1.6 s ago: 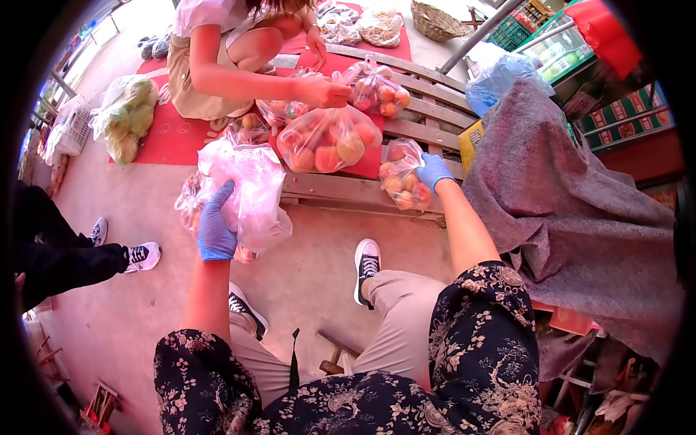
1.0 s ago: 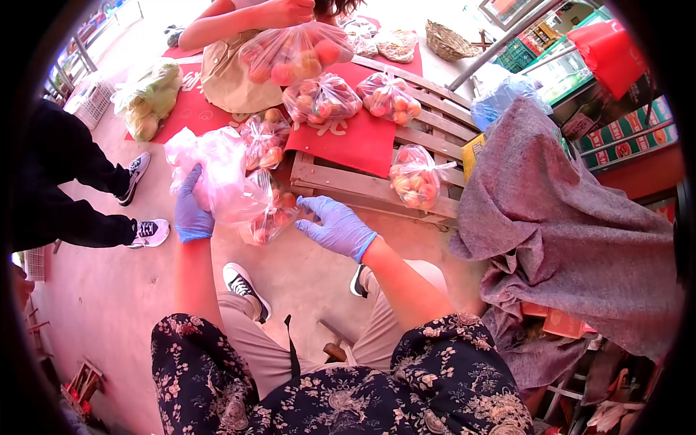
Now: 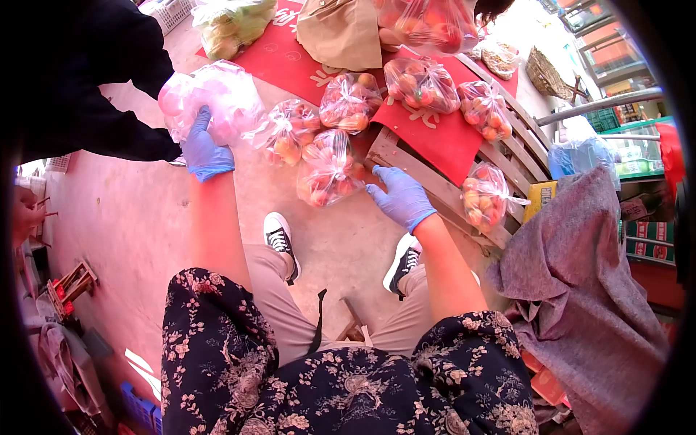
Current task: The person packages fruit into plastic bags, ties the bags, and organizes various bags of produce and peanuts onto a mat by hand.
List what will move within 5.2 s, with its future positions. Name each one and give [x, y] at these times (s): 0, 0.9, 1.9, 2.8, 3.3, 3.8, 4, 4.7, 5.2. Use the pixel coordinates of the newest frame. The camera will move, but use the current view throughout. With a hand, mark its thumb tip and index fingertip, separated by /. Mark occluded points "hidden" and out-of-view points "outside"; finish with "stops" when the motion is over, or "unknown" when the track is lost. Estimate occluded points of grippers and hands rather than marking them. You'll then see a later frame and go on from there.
bunch of empty plastic bags: [215, 104] [250, 90] [273, 79] [266, 85] [296, 93] [301, 96] [292, 94] [308, 92] [298, 94]
medium bag of peaches: [328, 170] [321, 169] [321, 170] [365, 208] [413, 217] [375, 214] [351, 190] [331, 186] [371, 192]
left hand: [206, 106]/[196, 99] [234, 92]/[240, 82] [265, 80]/[267, 72] [255, 90]/[254, 78] [273, 85]/[284, 79] [277, 91]/[289, 83] [267, 87]/[281, 81] stops
right hand: [371, 184]/[378, 169] [335, 185]/[340, 164] [335, 169]/[336, 168] [377, 193]/[384, 191] [397, 208]/[400, 212] [355, 201]/[354, 198] [334, 196]/[333, 193] [323, 189]/[332, 187] [482, 129]/[471, 130]

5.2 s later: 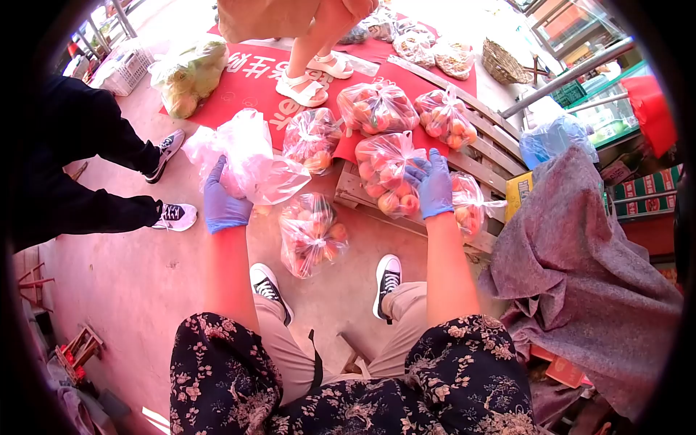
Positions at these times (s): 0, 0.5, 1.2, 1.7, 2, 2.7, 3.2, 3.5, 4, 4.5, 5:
bunch of empty plastic bags: [246, 159] [349, 186] [332, 183] [325, 187] [335, 184] [330, 181] [318, 181] [252, 161] [234, 162] [229, 158] [244, 157]
left hand: [219, 159]/[233, 147] [338, 176]/[349, 173] [320, 180]/[331, 173] [317, 175]/[316, 162] [322, 171]/[323, 160] [314, 168]/[321, 162] [296, 164]/[301, 154] [216, 156]/[232, 143] [197, 161]/[216, 148] [195, 163]/[212, 148] [208, 158]/[227, 143]
right hand: [435, 150]/[425, 152] [353, 186]/[351, 167] [339, 191]/[330, 179] [335, 196]/[331, 175] [343, 190]/[338, 177] [344, 190]/[340, 185] [345, 187]/[342, 188] [336, 201]/[335, 208] [307, 237]/[330, 237] [317, 228]/[318, 236] [342, 218]/[337, 225]

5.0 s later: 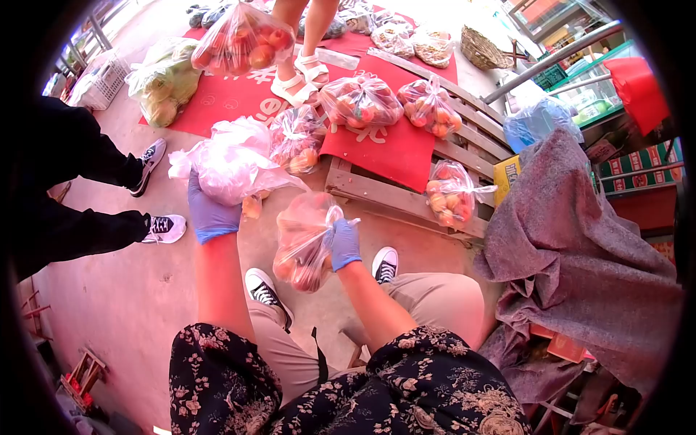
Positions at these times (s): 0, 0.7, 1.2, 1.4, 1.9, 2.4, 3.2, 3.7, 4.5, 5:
bunch of empty plastic bags: [234, 162] [296, 163] [290, 165] [283, 167] [309, 199] [325, 216] [330, 194] [309, 141] [319, 131] [319, 135]
medium bag of peaches: [308, 240] [401, 162] [393, 170] [395, 169] [401, 161] stops
left hand: [196, 166]/[214, 148] [258, 155]/[276, 145] [257, 157]/[274, 147] [246, 159]/[263, 147] [297, 176]/[308, 165] [329, 220]/[331, 190] [283, 192]/[287, 185] [284, 144]/[274, 143] [292, 140]/[290, 146] [293, 120]/[295, 129]
right hand: [336, 216]/[332, 224] [413, 154]/[416, 158] [399, 179]/[396, 182] [397, 180]/[398, 181] [306, 201]/[310, 161] [323, 199]/[318, 181] [330, 178]/[328, 173] [313, 134]/[316, 129] [321, 131]/[327, 122] [322, 134]/[328, 124]

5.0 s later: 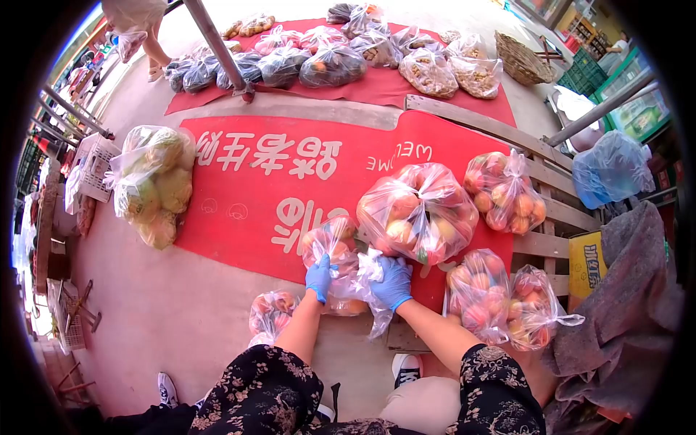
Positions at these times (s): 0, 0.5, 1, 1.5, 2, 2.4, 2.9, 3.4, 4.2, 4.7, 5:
bunch of empty plastic bags: [368, 283] [369, 285] [367, 285] [355, 293] [394, 187] [449, 151] [451, 158] [467, 166] [286, 315] [309, 377] [325, 369]
knotted bag of peaches: [334, 259] [334, 260] [333, 261] [325, 251] [371, 175] [434, 152] [465, 138] [442, 140] stops
round bag of peaches: [274, 315] [274, 315] [274, 315] [274, 315] [274, 315] [274, 315] [274, 315] [274, 315] [287, 343] [287, 325] [283, 325]
left hand: [326, 255]/[332, 261] [326, 267]/[333, 273] [325, 269]/[333, 275] [311, 245]/[321, 252] [433, 112]/[427, 117] [479, 120]/[476, 119] [469, 148]/[467, 145] [462, 154]/[453, 142] [275, 355]/[268, 330] [275, 351]/[273, 341] [271, 346]/[270, 343]
right hand: [372, 281]/[378, 261] [372, 284]/[378, 262] [373, 285]/[379, 262] [359, 281]/[359, 270] [407, 151]/[399, 144] [464, 139]/[462, 133] [456, 154]/[458, 148] [489, 173]/[488, 168] [288, 297]/[286, 280] [320, 372]/[317, 363] [331, 364]/[321, 349]

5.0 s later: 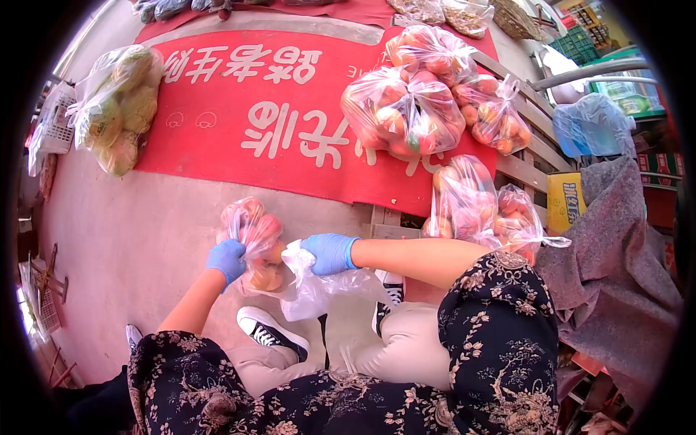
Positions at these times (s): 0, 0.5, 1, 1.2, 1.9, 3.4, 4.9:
bunch of empty plastic bags: [307, 277] [448, 232] [489, 224] [509, 201] [496, 182] [229, 125] [259, 103]
medium bag of peaches: [463, 200] [463, 200] [458, 203] [470, 200] [507, 163] [489, 180] [489, 180]
round bag of peaches: [252, 241] [295, 225] [418, 217] [447, 211] [447, 193] [416, 234] [416, 234]
left hand: [241, 260]/[240, 257] [281, 255]/[280, 249] [435, 229]/[438, 220] [466, 224]/[470, 215] [466, 209]/[467, 201] [216, 115]/[243, 91] [266, 133]/[277, 116]
right hand: [313, 269]/[301, 254] [462, 228]/[481, 206] [501, 219]/[503, 213] [505, 199]/[507, 193] [515, 187]/[516, 181] [287, 40]/[263, 58] [271, 104]/[265, 100]

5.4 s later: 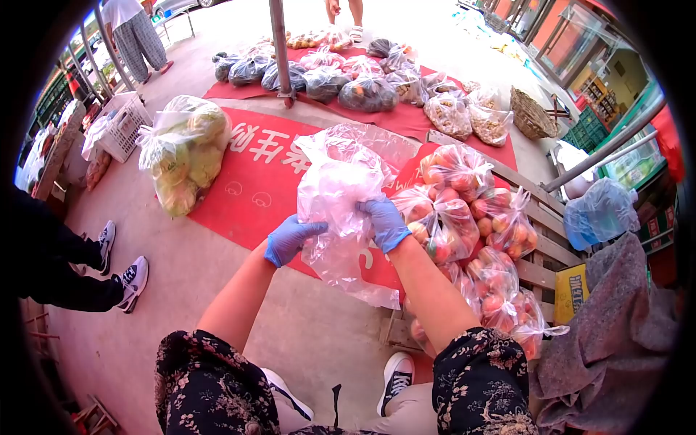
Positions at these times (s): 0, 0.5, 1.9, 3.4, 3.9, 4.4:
bunch of empty plastic bags: [340, 207] [347, 205] [299, 199] [312, 198] [330, 205] [319, 235]
left hand: [325, 224]/[331, 216] [327, 220]/[328, 214] [246, 192]/[260, 182] [319, 215]/[336, 201] [333, 214]/[332, 199] [334, 248]/[341, 201]
right hand: [357, 202]/[353, 190] [345, 206]/[345, 212] [436, 165]/[417, 155] [309, 227]/[334, 180] [338, 206]/[342, 193] [327, 235]/[319, 221]

